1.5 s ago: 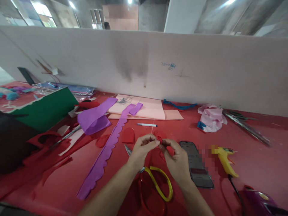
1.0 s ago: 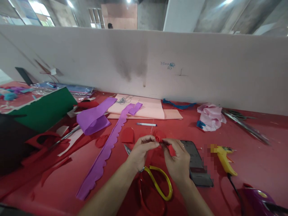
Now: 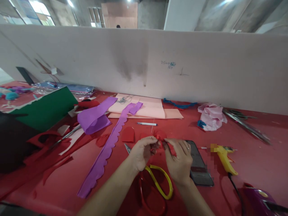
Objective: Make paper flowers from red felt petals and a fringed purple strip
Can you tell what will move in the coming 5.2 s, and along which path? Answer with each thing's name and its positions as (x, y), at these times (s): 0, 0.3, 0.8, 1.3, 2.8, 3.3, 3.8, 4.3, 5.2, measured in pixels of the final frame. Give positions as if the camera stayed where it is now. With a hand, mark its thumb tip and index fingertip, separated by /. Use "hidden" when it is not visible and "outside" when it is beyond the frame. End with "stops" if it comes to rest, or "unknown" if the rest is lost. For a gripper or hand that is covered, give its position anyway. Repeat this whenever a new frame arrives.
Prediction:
red felt flower bud on wire stem: (159, 139) (159, 139) (158, 140) (158, 140) (165, 137) (167, 137) (168, 138) stops
left hand: (157, 141)/(157, 142) (157, 142)/(157, 141) (155, 144)/(156, 143) (155, 140)/(156, 144) (162, 145)/(163, 144) (165, 145)/(165, 146) (164, 147)/(165, 149) (164, 148)/(166, 148) (166, 148)/(167, 148)
right hand: (166, 143)/(165, 142) (167, 143)/(165, 141) (166, 143)/(164, 142) (167, 143)/(164, 142) (163, 143)/(166, 142) (170, 143)/(171, 141) (175, 142)/(173, 141) (175, 145)/(171, 144) (174, 146)/(172, 146)

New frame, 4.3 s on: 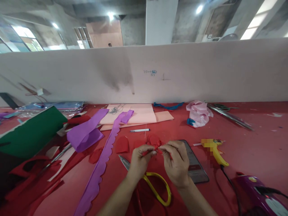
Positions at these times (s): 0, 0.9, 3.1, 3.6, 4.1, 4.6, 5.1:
red felt flower bud on wire stem: (158, 145) (158, 144) hidden outside (36, 179) (58, 163) (80, 155)
black-framed eyeglasses: hidden hidden hidden (74, 202) (56, 167) (58, 170) (58, 170)

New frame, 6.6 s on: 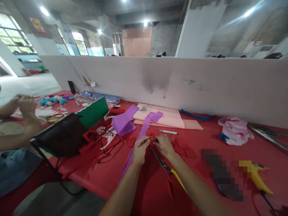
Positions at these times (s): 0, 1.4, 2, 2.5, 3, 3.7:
red felt flower bud on wire stem: (152, 137) (146, 130) (144, 130) (143, 128) (148, 128) (137, 127)
red felt petal: hidden hidden hidden (152, 134) (151, 134) (160, 126)
left hand: (151, 140)/(150, 138) (147, 137)/(146, 135) (145, 136)/(143, 135) (146, 136)/(145, 136) (153, 141)/(150, 135) (152, 134)/(152, 139)
right hand: (154, 142)/(154, 142) (153, 139)/(152, 140) (153, 141)/(153, 141) (153, 138)/(153, 138) (151, 135)/(152, 135) (161, 130)/(163, 133)

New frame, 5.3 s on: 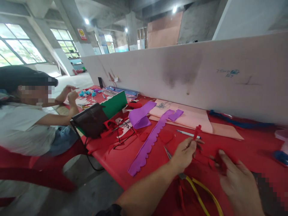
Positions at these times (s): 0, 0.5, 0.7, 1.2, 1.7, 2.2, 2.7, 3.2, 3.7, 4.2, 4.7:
red felt flower bud on wire stem: (198, 131) (210, 152) (211, 152) (206, 140) (212, 142) (216, 147) (214, 144) (209, 143) (209, 143) (213, 146) (212, 147)
red felt petal: hidden (225, 156) (224, 156) (221, 156) (229, 158) (224, 157) (223, 155) (219, 153) (220, 154) (223, 157) (223, 158)
left hand: (197, 140)/(206, 144) (212, 152)/(209, 155) (213, 154)/(212, 153) (205, 149)/(201, 146) (210, 153)/(209, 157) (209, 154)/(204, 147) (205, 151)/(200, 148) (202, 149)/(198, 147) (201, 149)/(200, 148) (200, 153)/(204, 153) (204, 156)/(206, 157)

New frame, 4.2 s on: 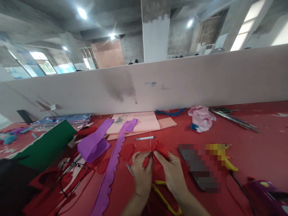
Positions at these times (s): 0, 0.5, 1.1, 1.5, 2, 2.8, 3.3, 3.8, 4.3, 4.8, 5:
red felt flower bud on wire stem: (155, 145) (155, 146) (157, 144) (157, 145) (154, 142) (159, 147) (155, 145) (155, 144) (157, 147) (162, 156) (164, 158)
red felt petal: (162, 151) (162, 152) (163, 149) (163, 149) (162, 148) (166, 155) (160, 151) (159, 151) (161, 153) (166, 156) (167, 159)
left hand: (150, 156)/(152, 154) (153, 157)/(154, 157) (155, 154)/(155, 155) (157, 155)/(158, 155) (155, 154)/(154, 153) (157, 157)/(157, 157) (153, 153)/(154, 153) (152, 154)/(154, 153) (152, 156)/(154, 154) (154, 157)/(158, 157) (155, 158)/(159, 160)
right hand: (155, 152)/(154, 148) (155, 152)/(154, 150) (157, 152)/(157, 151) (156, 153)/(156, 150) (161, 149)/(160, 147) (166, 146)/(165, 146) (158, 153)/(160, 150) (153, 155)/(153, 148) (154, 155)/(154, 151) (166, 150)/(163, 151) (163, 153)/(163, 156)

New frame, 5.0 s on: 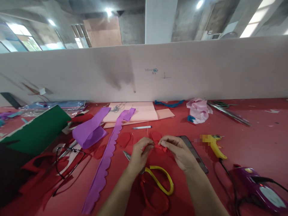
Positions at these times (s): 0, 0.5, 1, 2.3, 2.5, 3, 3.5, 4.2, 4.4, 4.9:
red felt flower bud on wire stem: (161, 146) (161, 145) (160, 140) (146, 128) (146, 126) (146, 127) (146, 127) (143, 126) (143, 125) (146, 128)
red felt petal: (164, 147) (165, 146) (162, 143) (155, 141) (156, 140) (156, 140) (156, 140) hidden hidden hidden
yellow hot glue gun: (214, 145) (214, 145) (214, 145) (214, 145) (214, 145) (211, 141) (218, 133) (154, 143) (156, 142) (153, 144)
left hand: (152, 146)/(156, 147) (153, 146)/(154, 149) (152, 144)/(152, 146) (146, 140)/(143, 138) (146, 141)/(143, 138) unknown
right hand: (161, 141)/(160, 144) (162, 140)/(163, 141) (166, 131)/(161, 134) (158, 140)/(157, 136) (180, 135)/(178, 135) (206, 143)/(209, 140) (211, 134)/(212, 135) (155, 145)/(155, 147) (158, 147)/(157, 148) (157, 149)/(158, 152)

